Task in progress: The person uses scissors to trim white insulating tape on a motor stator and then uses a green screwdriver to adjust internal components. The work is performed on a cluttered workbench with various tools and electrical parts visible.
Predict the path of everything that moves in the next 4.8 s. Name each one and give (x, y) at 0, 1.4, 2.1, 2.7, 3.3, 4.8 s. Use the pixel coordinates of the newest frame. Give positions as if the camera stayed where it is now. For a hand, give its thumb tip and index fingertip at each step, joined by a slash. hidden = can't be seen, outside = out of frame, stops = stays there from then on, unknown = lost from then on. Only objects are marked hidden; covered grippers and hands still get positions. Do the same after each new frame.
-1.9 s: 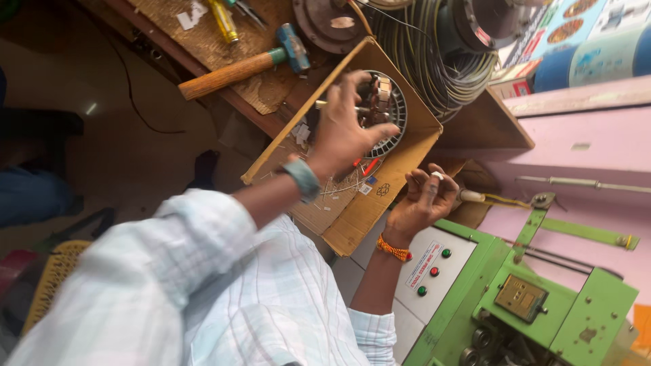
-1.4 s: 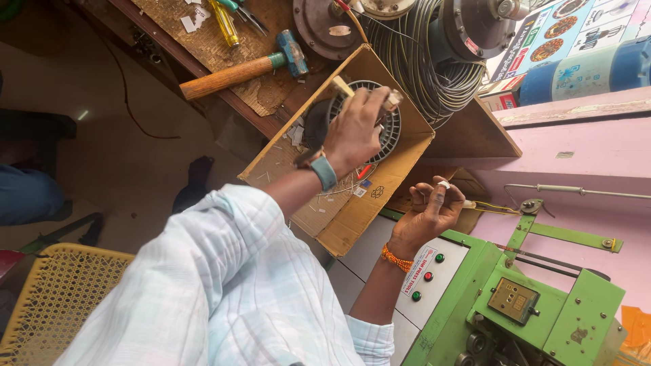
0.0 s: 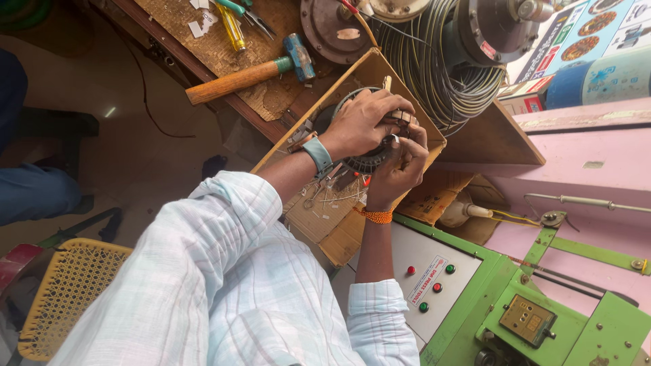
copper-wound motor stator with shaft: (398, 119) (371, 132) (356, 130) (376, 145) (397, 117) (364, 114)
small white insulation piece: (396, 138) (402, 127) (394, 124) (405, 126) (406, 133) (407, 137)
left hand: (393, 128)/(409, 109) (393, 133)/(401, 118) (392, 134)/(398, 119) (400, 128)/(406, 116) (402, 140)/(407, 126) (410, 139)/(407, 133)
right hand: (395, 139)/(402, 140) (407, 130)/(410, 128) (401, 129)/(401, 122) (409, 131)/(411, 126) (413, 137)/(415, 134) (416, 140)/(416, 135)

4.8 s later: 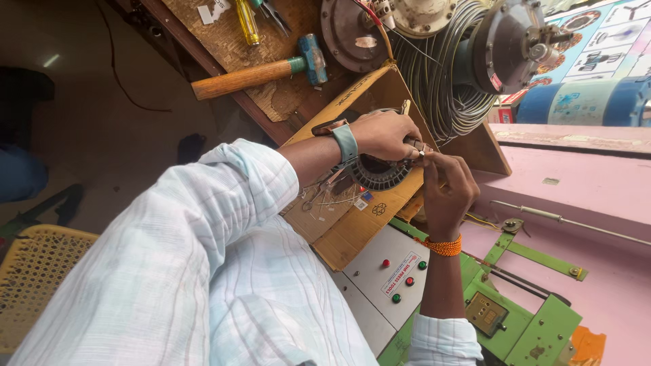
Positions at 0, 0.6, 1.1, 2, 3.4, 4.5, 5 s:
copper-wound motor stator with shaft: (410, 148) (410, 151) (414, 145) (424, 152) (424, 152) (412, 156) (404, 168)
small white insulation piece: (421, 154) (420, 156) hidden hidden hidden hidden (404, 175)
left hand: (421, 154)/(415, 146) (415, 159)/(416, 145) (416, 156)/(415, 143) (414, 161)/(412, 150) (413, 159)/(412, 149) (408, 162)/(412, 150) (395, 179)/(412, 159)
right hand: (428, 158)/(430, 153) (423, 159)/(428, 157) (419, 155)/(423, 154) (419, 171)/(422, 161) (422, 168)/(421, 162) (422, 163)/(423, 161) (408, 178)/(420, 163)

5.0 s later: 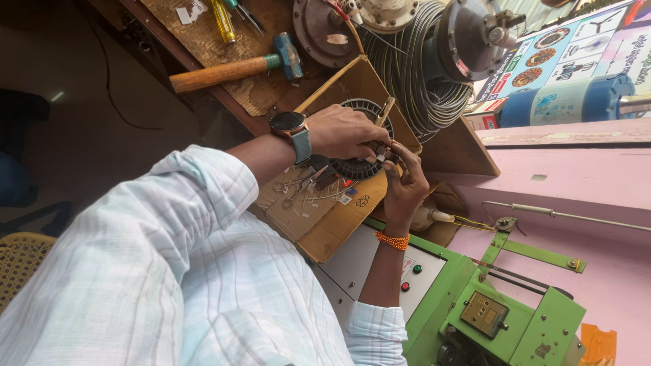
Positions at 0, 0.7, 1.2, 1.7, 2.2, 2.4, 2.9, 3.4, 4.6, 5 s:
copper-wound motor stator with shaft: (379, 150) (379, 149) (379, 149) (380, 150) (388, 137) stops
green-handled screwdriver: hidden hidden hidden hidden hidden hidden hidden hidden (449, 181) (447, 152)
left hand: (372, 161)/(387, 141) (379, 160)/(377, 136) (379, 162)/(375, 142) (376, 163)/(376, 143) (390, 135)/(384, 117) (392, 137)/(396, 99) (278, 125)/(267, 136) (270, 171)/(258, 179) (363, 137)/(360, 128) (383, 145)/(398, 120)
right hand: (384, 159)/(395, 145) (384, 158)/(399, 142) (386, 159)/(399, 145) (386, 159)/(392, 145) (377, 193)/(375, 180) (322, 203)/(322, 194) (410, 233)/(404, 226) (386, 140)/(385, 138) (433, 180)/(453, 168) (426, 147)/(438, 143)

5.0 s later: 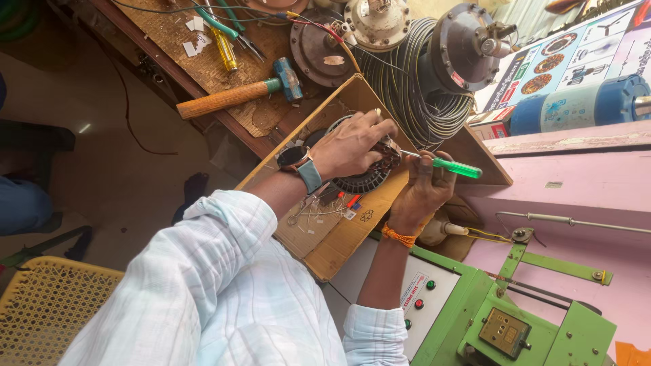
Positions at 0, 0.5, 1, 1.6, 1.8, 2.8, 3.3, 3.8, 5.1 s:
copper-wound motor stator with shaft: (384, 150) (380, 149) (379, 150) (382, 153) (385, 154) (381, 167) (381, 168) (384, 157) (387, 149)
green-handled screwdriver: (448, 165) (437, 163) (435, 165) (427, 175) (430, 176) (447, 184) (432, 176) (451, 172) (449, 161)
left hand: (381, 161)/(393, 135) (386, 159)/(387, 138) (389, 154)/(390, 139) (387, 157)/(386, 143) (391, 158)/(390, 144) (381, 175)/(384, 157) (380, 177)/(388, 160) (386, 163)/(386, 147) (394, 163)/(400, 138)
right hand: (426, 160)/(438, 156) (414, 153)/(426, 150) (414, 153)/(423, 152) (410, 158)/(416, 158) (412, 159)/(418, 159) (426, 175)/(435, 172) (402, 165)/(413, 161) (433, 165)/(436, 157) (423, 153)/(431, 148)

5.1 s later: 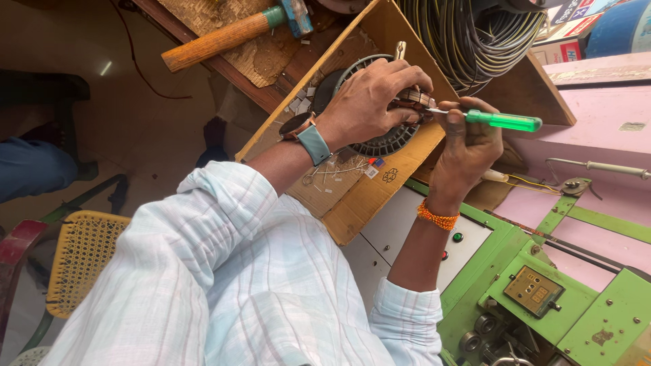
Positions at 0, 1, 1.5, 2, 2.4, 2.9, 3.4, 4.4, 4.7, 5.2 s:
green-handled screwdriver: (488, 119) (477, 124) (477, 125) (481, 96) (459, 96) (454, 110) (462, 99) (444, 104) (451, 107) (482, 121)
right hand: (454, 110)/(465, 101) (440, 107)/(447, 105) (444, 107)/(452, 105) (441, 90)/(449, 82) (424, 97)/(429, 88) (416, 104)/(421, 100) (425, 99)/(430, 95) (411, 98)/(414, 94) (416, 98)/(418, 95) (455, 108)/(459, 102)

